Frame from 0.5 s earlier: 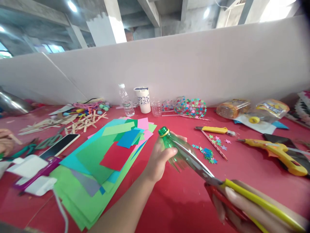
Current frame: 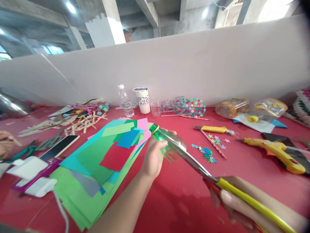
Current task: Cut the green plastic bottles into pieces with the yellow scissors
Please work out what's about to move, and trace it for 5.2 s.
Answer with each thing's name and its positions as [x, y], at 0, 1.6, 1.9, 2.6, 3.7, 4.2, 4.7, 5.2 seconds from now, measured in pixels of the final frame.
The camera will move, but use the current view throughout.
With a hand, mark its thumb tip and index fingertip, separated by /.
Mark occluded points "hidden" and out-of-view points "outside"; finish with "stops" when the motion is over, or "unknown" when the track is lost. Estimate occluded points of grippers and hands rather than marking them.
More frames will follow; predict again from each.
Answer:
green plastic bottle top: [168, 140] [189, 157] [189, 159] [189, 157] [169, 141] [172, 143] [172, 143] [174, 144]
yellow and red handled scissors: [216, 181] [226, 173] [230, 185] [232, 173] [217, 182] [214, 184] [213, 183] [213, 186]
left hand: [167, 141]/[168, 131] [188, 159]/[190, 150] [188, 163]/[192, 151] [192, 160]/[189, 150] [173, 140]/[170, 133] [176, 141]/[174, 135] [175, 141]/[173, 135] [177, 142]/[176, 136]
right hand: [213, 192]/[221, 210] [211, 180]/[217, 188] [212, 191]/[223, 197] [212, 175]/[222, 192] [209, 188]/[231, 215] [226, 196]/[225, 209] [223, 192]/[226, 208] [207, 191]/[209, 208]

